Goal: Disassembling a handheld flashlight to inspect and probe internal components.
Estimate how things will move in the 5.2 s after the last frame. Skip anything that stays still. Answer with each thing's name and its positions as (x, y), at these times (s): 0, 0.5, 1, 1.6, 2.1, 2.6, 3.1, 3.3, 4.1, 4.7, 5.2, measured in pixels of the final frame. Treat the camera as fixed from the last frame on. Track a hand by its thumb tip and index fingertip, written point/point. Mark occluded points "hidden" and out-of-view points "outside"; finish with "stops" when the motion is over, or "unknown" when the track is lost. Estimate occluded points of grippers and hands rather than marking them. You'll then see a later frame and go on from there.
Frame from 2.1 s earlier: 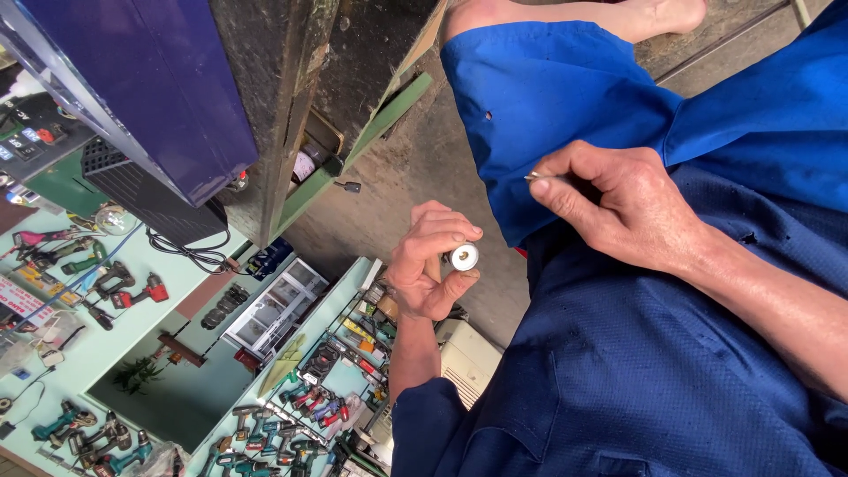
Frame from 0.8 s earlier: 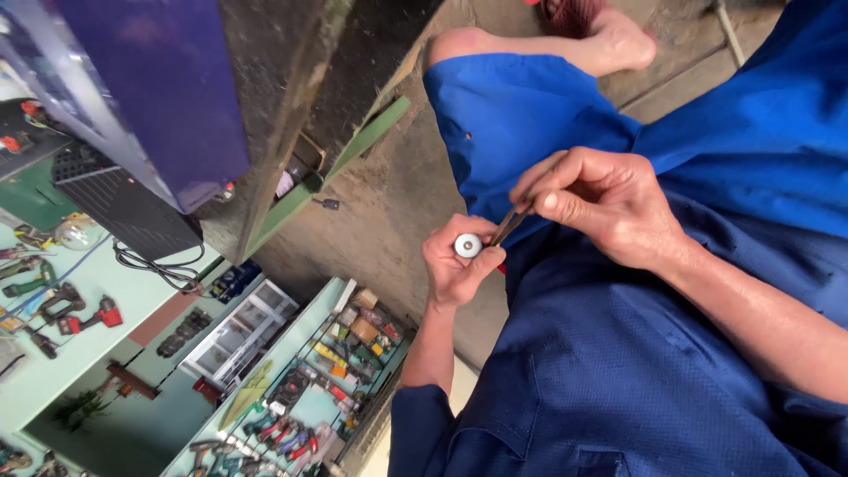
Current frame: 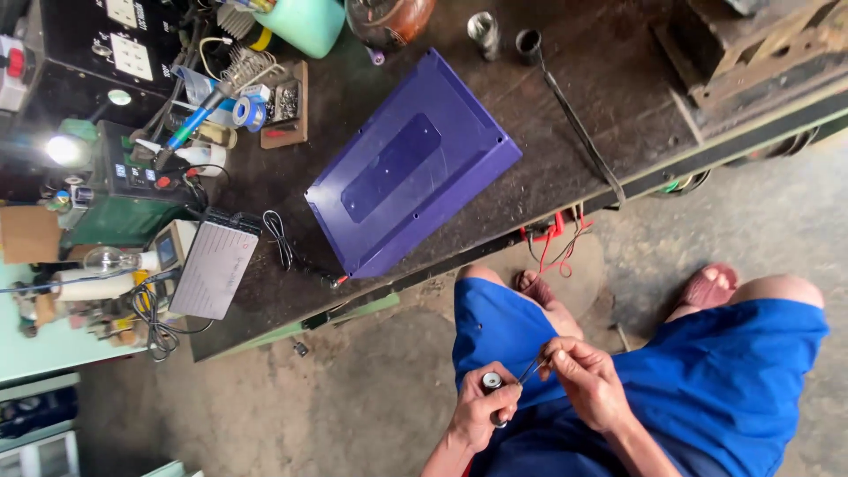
black flashlight body: (496, 399) (476, 391) (469, 383) (475, 385) (500, 386) (505, 372) (520, 376) (520, 380) (524, 384) stops
metal tweezers: (533, 368) (527, 364) (512, 363) (514, 361) (576, 356) (561, 388) (569, 401) (569, 410) (572, 411) (570, 418) (568, 418)
left hand: (514, 391)/(512, 391) (498, 388)/(494, 389) (492, 384)/(487, 384) (496, 377)/(491, 380) (510, 389)/(515, 359) (508, 380)/(508, 346) (511, 389)/(497, 340) (511, 394)/(500, 349) (517, 403)/(510, 356) (513, 395)/(512, 363) (508, 395)/(509, 361)
right hand: (559, 355)/(547, 355) (542, 350)/(531, 357) (534, 348)/(529, 354) (536, 343)/(530, 341) (587, 339)/(559, 335) (527, 403)/(522, 372) (525, 393)/(536, 364) (525, 392)/(535, 364) (530, 390)/(540, 369) (528, 394)/(541, 375) (525, 396)/(539, 374)

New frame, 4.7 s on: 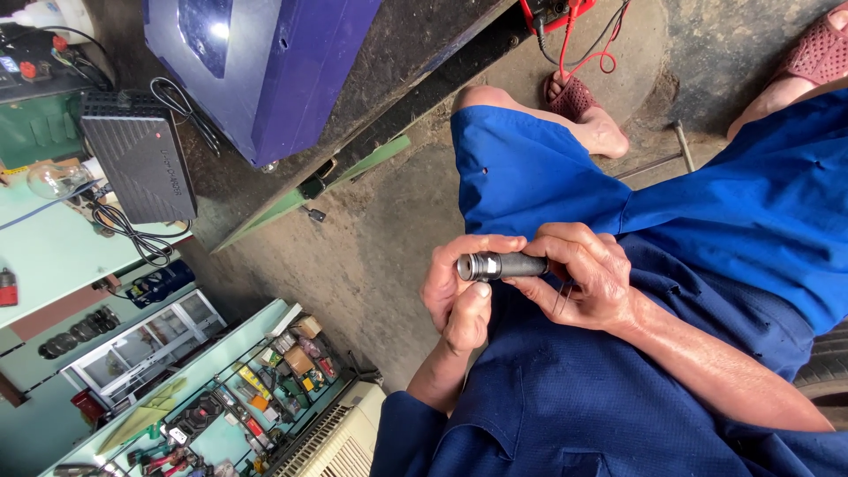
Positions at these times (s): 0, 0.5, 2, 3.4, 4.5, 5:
black flashlight body: (502, 265) (501, 263) (506, 258) (517, 250) (508, 246) (496, 247)
metal tweezers: (564, 291) (562, 291) (571, 287) (592, 266) (596, 267) (576, 274)
left hand: (486, 279)/(482, 239) (482, 277)/(481, 233) (462, 277)/(479, 237) (484, 271)/(478, 235) (463, 250)/(469, 216) (459, 242)/(467, 214)
right hand: (511, 267)/(526, 243) (508, 269)/(524, 243) (518, 257)/(524, 242) (531, 254)/(538, 228) (525, 271)/(534, 237) (517, 266)/(519, 241)

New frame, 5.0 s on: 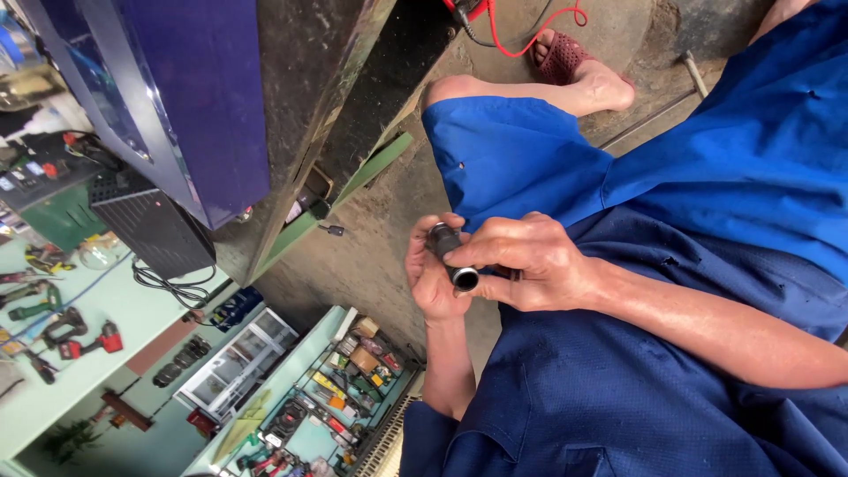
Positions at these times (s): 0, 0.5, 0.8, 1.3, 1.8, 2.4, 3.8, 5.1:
black flashlight body: (452, 256) (435, 258) (434, 262) (428, 260) (433, 265) (448, 262) (473, 265) (457, 269)
metal tweezers: (515, 277) (513, 271) (515, 273) (503, 271) (507, 278) (481, 231) (489, 237) (517, 242)
left hand: (430, 251)/(432, 221) (407, 257)/(399, 227) (404, 261)/(393, 230) (400, 262)/(390, 229) (400, 263)/(390, 224) (475, 262)/(449, 243) (491, 261)/(477, 245) (477, 272)/(456, 242)
right hand: (456, 281)/(446, 258) (458, 286)/(441, 261) (457, 289)/(442, 263) (453, 287)/(443, 260) (457, 289)/(446, 266) (459, 247)/(451, 226) (464, 254)/(442, 239) (474, 273)/(456, 244)

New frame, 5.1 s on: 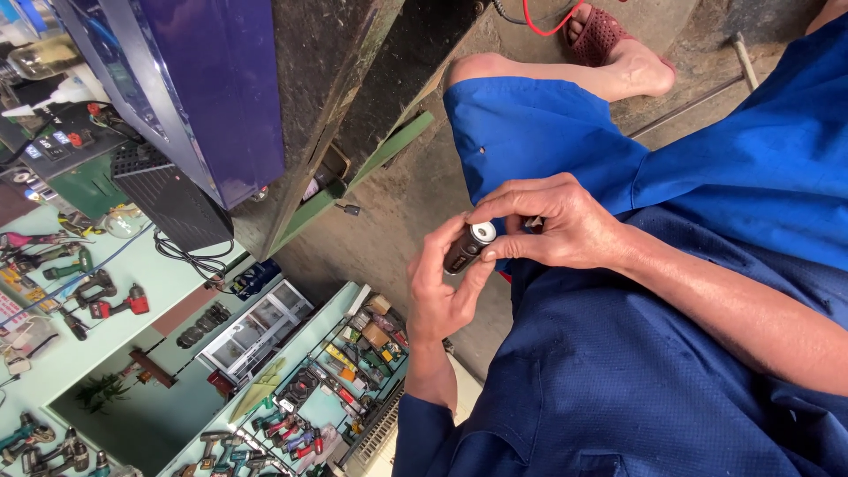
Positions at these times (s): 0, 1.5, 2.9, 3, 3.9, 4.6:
black flashlight body: (469, 248) (462, 262) (472, 264) (471, 265) (481, 271) (483, 289)
metal tweezers: (533, 224) (527, 244) (540, 248) (537, 256) (554, 252) (545, 260)
left hand: (490, 252)/(469, 220) (479, 256)/(457, 231) (489, 265)/(462, 243) (487, 268)/(459, 246) (477, 293)/(494, 243) (489, 296)/(495, 278)
right hand: (486, 253)/(470, 222) (486, 249)/(465, 222) (488, 273)/(472, 238) (489, 275)/(470, 239) (497, 282)/(479, 257) (501, 302)/(479, 279)

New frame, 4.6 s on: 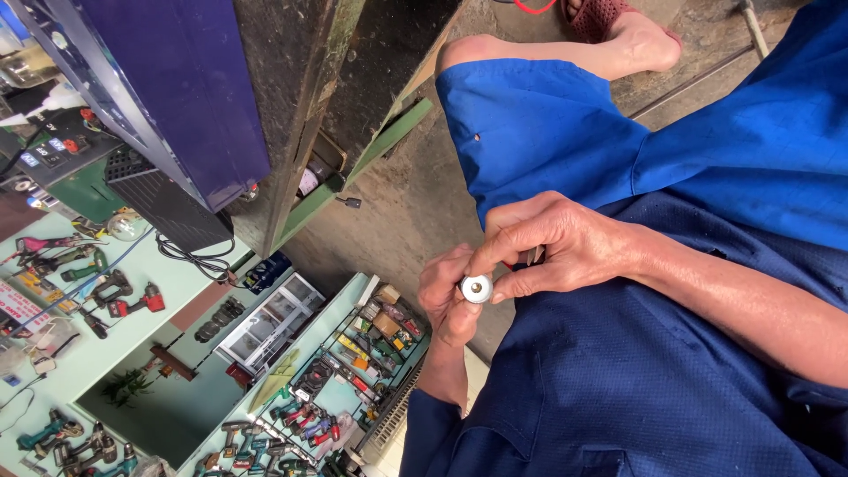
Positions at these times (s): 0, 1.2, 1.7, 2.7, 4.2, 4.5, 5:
black flashlight body: (474, 288) (476, 292) (476, 286) (454, 258) (472, 267) (471, 271) (470, 275)
metal tweezers: (535, 256) (534, 257) (534, 252) (525, 228) (541, 241) stops
left hand: (482, 293)/(488, 274) (481, 291)/(496, 278) (480, 297)/(493, 270) (482, 253)/(457, 226) (492, 266)/(462, 246) (481, 257)/(466, 246) (474, 255)/(469, 252)
right hand: (492, 300)/(468, 278) (496, 301)/(469, 282) (495, 295)/(466, 275) (479, 245)/(465, 238) (486, 273)/(464, 247) (485, 277)/(465, 254) (488, 277)/(470, 261)

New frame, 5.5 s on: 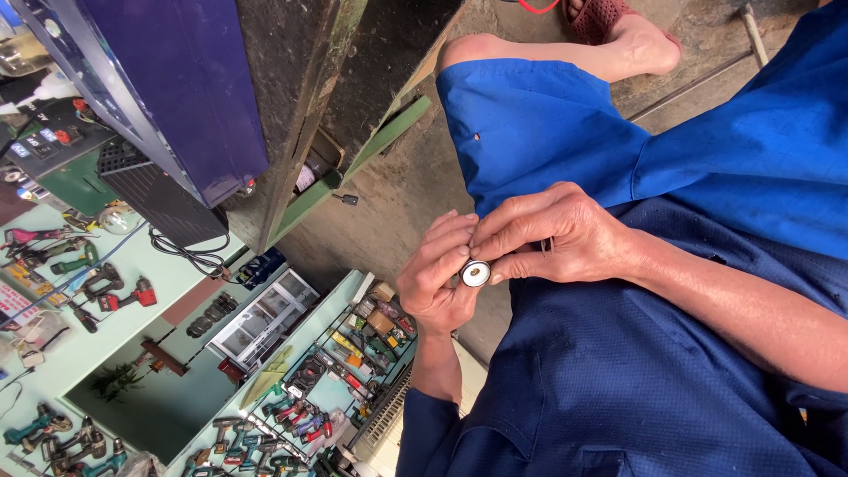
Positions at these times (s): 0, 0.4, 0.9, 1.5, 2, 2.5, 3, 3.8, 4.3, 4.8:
black flashlight body: (472, 273) (471, 274) (473, 272) (470, 271) (446, 258) (449, 265) (461, 260) (472, 260) stops
metal tweezers: (546, 245) (546, 247) (545, 244) (541, 243) (486, 229) (486, 249) (507, 251) (507, 253) (502, 247) (498, 252)
left hand: (488, 256)/(472, 248) (486, 253)/(472, 249) (482, 249)/(474, 249) (487, 252)/(472, 242) (482, 259)/(458, 224) (487, 260)/(466, 228) (495, 256)/(466, 236) (505, 259)/(479, 242) (506, 255)/(479, 236) (502, 257)/(477, 242)
right hand: (489, 276)/(475, 257) (491, 275)/(478, 258) (493, 273)/(479, 258) (487, 273)/(471, 255) (490, 233)/(493, 231) (493, 258)/(499, 256) (505, 261)/(514, 258) (505, 257)/(518, 259) (504, 253)/(515, 258) (498, 257)/(513, 267)

